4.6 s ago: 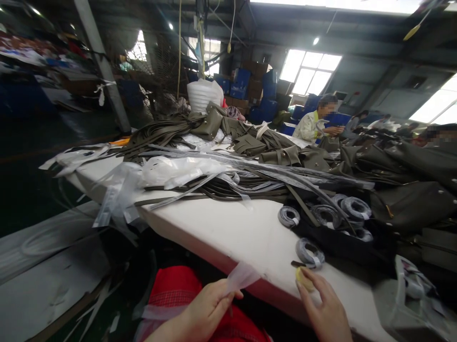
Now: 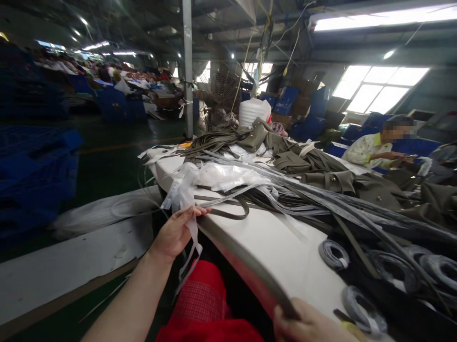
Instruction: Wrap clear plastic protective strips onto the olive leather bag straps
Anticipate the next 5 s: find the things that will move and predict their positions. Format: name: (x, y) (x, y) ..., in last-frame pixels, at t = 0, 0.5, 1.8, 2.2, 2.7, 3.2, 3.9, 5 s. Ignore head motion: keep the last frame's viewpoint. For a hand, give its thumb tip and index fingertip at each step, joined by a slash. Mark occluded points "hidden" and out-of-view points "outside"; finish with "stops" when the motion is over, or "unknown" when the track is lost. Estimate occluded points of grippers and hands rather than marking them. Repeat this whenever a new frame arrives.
clear plastic protective strips: (190, 223) (228, 288) (253, 298) (260, 306) (263, 311) (267, 317) (272, 319) (271, 322)
pair of olive leather straps: (246, 261) (311, 271) (349, 286) (345, 279) (344, 279) (332, 286) (322, 276) (323, 276)
left hand: (195, 211)/(198, 216) (240, 288)/(242, 306) (253, 310)/(256, 323) (263, 325)/(258, 341) (266, 329)/outside (267, 328)/outside (275, 320)/outside (260, 328)/outside

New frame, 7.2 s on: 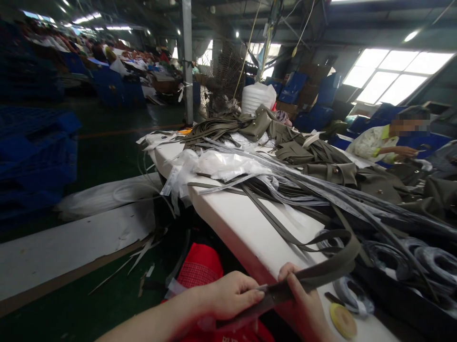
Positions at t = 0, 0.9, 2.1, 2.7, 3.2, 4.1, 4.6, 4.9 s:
clear plastic protective strips: (225, 323) (248, 313) (250, 291) (257, 295) (255, 303) (197, 270) (190, 274) (191, 272)
pair of olive leather straps: (325, 272) (326, 282) (328, 277) (329, 286) (331, 293) (297, 268) (294, 269) (291, 256)
left hand: (266, 294)/(263, 307) (265, 288)/(253, 314) (256, 286)/(257, 316) (256, 296)/(262, 298) (254, 298)/(254, 304) (260, 264)/(260, 272) (254, 265)/(253, 274) (262, 256)/(263, 265)
right hand: (286, 272)/(283, 283) (282, 274)/(284, 292) (289, 269)/(276, 266) (278, 281)/(269, 288) (276, 288)/(271, 294) (324, 246)/(314, 256) (327, 243)/(320, 256) (288, 245)/(276, 257)

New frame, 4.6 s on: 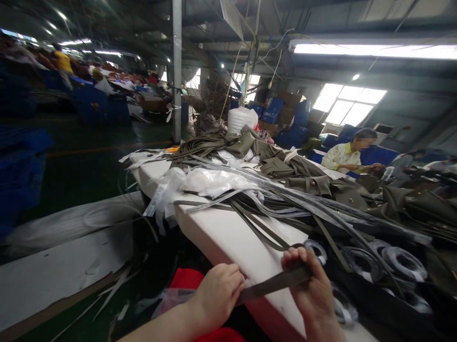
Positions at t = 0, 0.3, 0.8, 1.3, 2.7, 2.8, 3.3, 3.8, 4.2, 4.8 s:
clear plastic protective strips: (175, 301) (176, 298) (168, 312) (176, 297) (172, 285) (162, 288) (164, 288) (170, 292) (171, 290) (194, 282)
pair of olive leather straps: (278, 281) (276, 268) (276, 277) (278, 265) (267, 251) (264, 261) (268, 257) (265, 266) (279, 256) (304, 251)
left hand: (242, 283)/(242, 293) (250, 272)/(250, 282) (223, 278)/(227, 288) (236, 267)/(237, 279) (228, 249)/(230, 260) (229, 260)/(231, 268) (240, 257)/(242, 266) (245, 262)/(250, 270) (252, 256)/(255, 263) (256, 257)/(261, 266)
right hand: (304, 251)/(300, 265) (272, 257)/(262, 271) (323, 237)/(321, 251) (315, 237)/(305, 242) unknown

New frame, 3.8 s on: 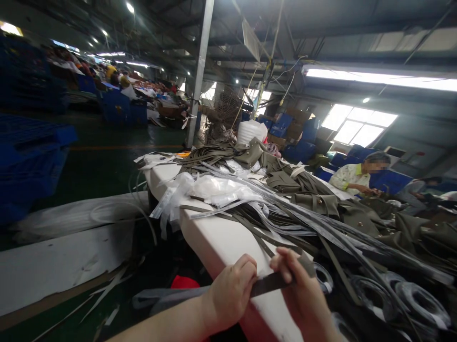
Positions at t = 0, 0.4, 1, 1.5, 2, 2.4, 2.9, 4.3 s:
clear plastic protective strips: (175, 296) (176, 294) (198, 289) (291, 268) (318, 269) (350, 270) (409, 276) hidden
pair of olive leather straps: (271, 282) (286, 273) (312, 271) (341, 253) (359, 260) (418, 251) outside hidden
left hand: (251, 275)/(255, 285) (258, 271)/(261, 278) (261, 272)/(266, 283) (294, 255)/(296, 264) (322, 251)/(325, 266) (339, 249)/(342, 264) (397, 251)/(401, 269) (303, 307)/(305, 289)
right hand: (296, 248)/(284, 247) (326, 234)/(308, 230) (342, 230)/(326, 229) (360, 227)/(337, 214) (383, 228)/(351, 215) (376, 243)/(327, 227) (448, 240)/(376, 220) unknown

